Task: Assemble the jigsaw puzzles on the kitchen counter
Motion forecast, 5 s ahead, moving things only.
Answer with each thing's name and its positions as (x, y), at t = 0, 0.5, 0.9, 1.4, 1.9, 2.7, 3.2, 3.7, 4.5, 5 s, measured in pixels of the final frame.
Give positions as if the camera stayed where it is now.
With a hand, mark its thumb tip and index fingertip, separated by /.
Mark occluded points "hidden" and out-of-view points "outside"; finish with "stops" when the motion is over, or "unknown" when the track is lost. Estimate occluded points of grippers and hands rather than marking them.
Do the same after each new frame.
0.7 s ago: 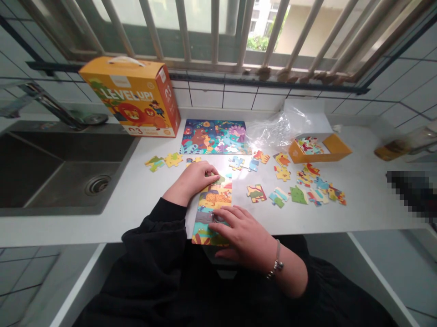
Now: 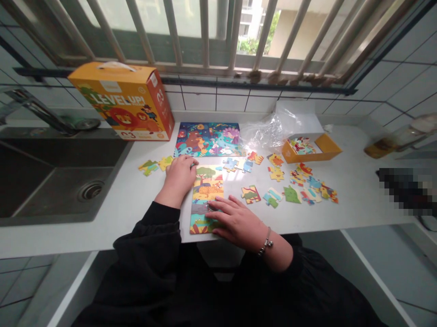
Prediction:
light blue puzzle piece with orange tab: (231, 164) (231, 164) (231, 164) (231, 175) (231, 174) (231, 177) (233, 191) stops
blue elephant and sky puzzle piece: (246, 165) (246, 165) (246, 165) (246, 165) (246, 165) (241, 157) (234, 160) (227, 164) stops
left hand: (193, 167)/(197, 166) (187, 166)/(189, 164) (207, 168)/(208, 168) (206, 161)/(207, 162) (170, 155)/(172, 153) (224, 183)/(229, 179) (212, 169)/(214, 166) (211, 170)/(212, 167) (214, 171)/(216, 168) (213, 171)/(216, 167)
right hand: (215, 231)/(206, 217) (212, 221)/(205, 207) (230, 166)/(233, 161) (235, 177)/(232, 163) (250, 162)/(250, 161) (243, 157)/(247, 152) (237, 161)/(237, 152) (229, 166)/(229, 160) (228, 167)/(227, 162) (226, 173)/(229, 162)

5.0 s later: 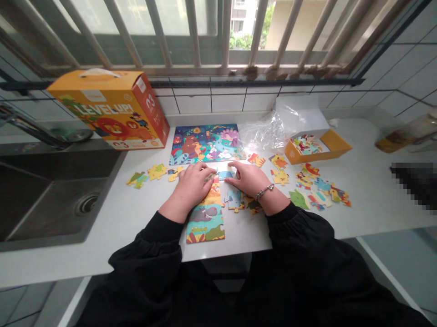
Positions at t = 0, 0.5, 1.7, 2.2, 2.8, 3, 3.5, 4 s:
blue elephant and sky puzzle piece: (226, 172) (227, 174) (244, 180) (244, 180) hidden hidden hidden (243, 179)
pink and blue striped puzzle piece: (319, 200) (319, 200) (323, 203) (318, 201) (225, 175) (221, 173) stops
left hand: (212, 179)/(215, 173) (212, 178)/(214, 172) (211, 179)/(212, 172) (211, 179)/(212, 173) (212, 179)/(213, 173) (212, 179)/(215, 173) (214, 179)/(217, 174) (218, 187)/(216, 176)
right hand: (226, 179)/(228, 167) (226, 180)/(231, 166) (316, 207)/(323, 205) (314, 208)/(319, 194) (233, 180)/(222, 176) (232, 179)/(221, 176) (231, 180)/(220, 178) (246, 186)/(248, 172)

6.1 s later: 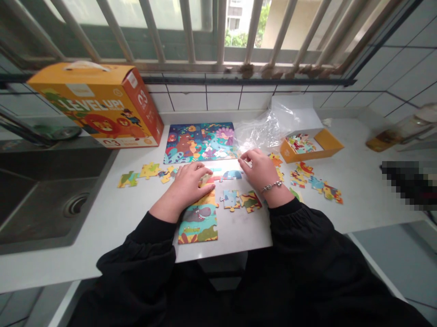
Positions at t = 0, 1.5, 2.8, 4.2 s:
teal and green puzzle piece: hidden (273, 204) (247, 173) (241, 170)
left hand: (213, 185)/(211, 175) (211, 185)/(210, 175) (210, 185)/(209, 175) (205, 179)/(204, 173)
right hand: (241, 160)/(242, 163) (274, 209)/(272, 196) (254, 177)/(243, 172) (252, 173)/(242, 169)

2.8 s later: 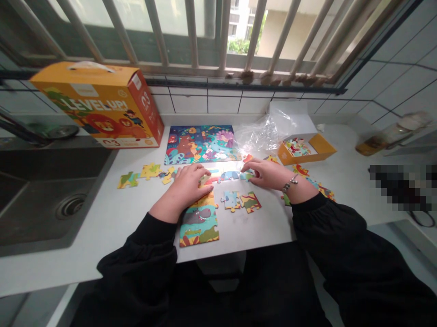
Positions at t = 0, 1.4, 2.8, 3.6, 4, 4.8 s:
green corner puzzle piece: (287, 200) hidden (277, 198) (252, 173) stops
right hand: (253, 178)/(243, 174) (251, 175)/(242, 171) (277, 203)/(276, 194) (253, 179)/(250, 178) (251, 178)/(247, 174) (251, 178)/(246, 177)

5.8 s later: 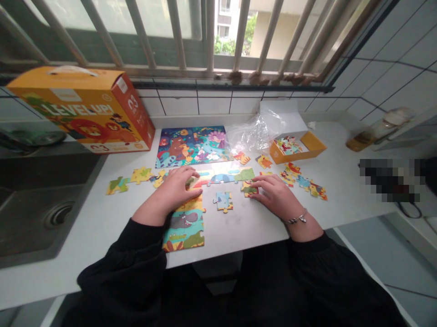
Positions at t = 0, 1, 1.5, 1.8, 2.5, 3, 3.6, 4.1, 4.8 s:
light blue puzzle piece with orange tab: (223, 201) (223, 201) (223, 201) (223, 201) (223, 201) (223, 201) (221, 201) (216, 205) (204, 183)
left hand: (201, 190)/(199, 179) (201, 190)/(199, 179) (201, 189)/(199, 179) (201, 189)/(198, 178) (199, 187)/(196, 177) (199, 187)/(196, 179) (199, 187)/(197, 178) (214, 212)/(216, 191) (206, 184)/(196, 182)
right hand: (250, 195)/(250, 188) (253, 193)/(248, 184) (250, 194)/(244, 187) (280, 180)/(278, 174) (301, 188)/(304, 179) (277, 200)/(275, 193) (224, 212)/(228, 203) (225, 213)/(225, 212) (228, 211)/(226, 207)

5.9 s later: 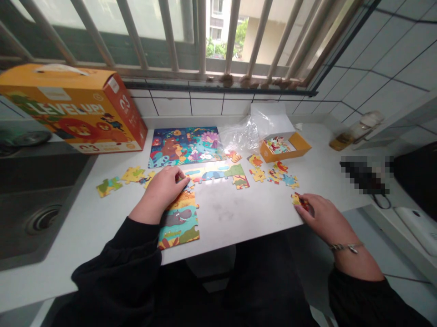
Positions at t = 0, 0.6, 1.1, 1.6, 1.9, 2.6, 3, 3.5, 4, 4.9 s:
yellow and orange edge puzzle piece: (300, 201) (251, 227) (245, 192) (245, 193) (245, 194) (243, 193) (243, 194) stops
green, blue and yellow puzzle piece: (108, 186) (108, 186) (108, 186) (108, 186) (108, 186) (108, 186) (108, 186) (108, 186) (101, 189) (130, 167)
yellow patterned puzzle piece: (257, 174) (257, 174) (257, 174) (257, 174) (257, 174) (257, 174) (257, 174) (257, 174) (257, 174) (258, 191)
left hand: (188, 179)/(182, 182) (188, 179)/(181, 182) (189, 179)/(181, 183) (189, 180)/(182, 183) (188, 179)/(182, 182) (189, 180)/(182, 183) (189, 179)/(183, 181) (154, 170)/(155, 169) (141, 174)/(131, 171) (136, 165)/(125, 157)
right hand: (297, 206)/(297, 199) (259, 238)/(252, 232) (251, 199)/(246, 199) (252, 204)/(244, 200) (250, 203)/(244, 197) (243, 204)/(237, 190) (243, 203)/(238, 192) (246, 201)/(239, 194) (247, 199)/(241, 191) (257, 191)/(260, 184)

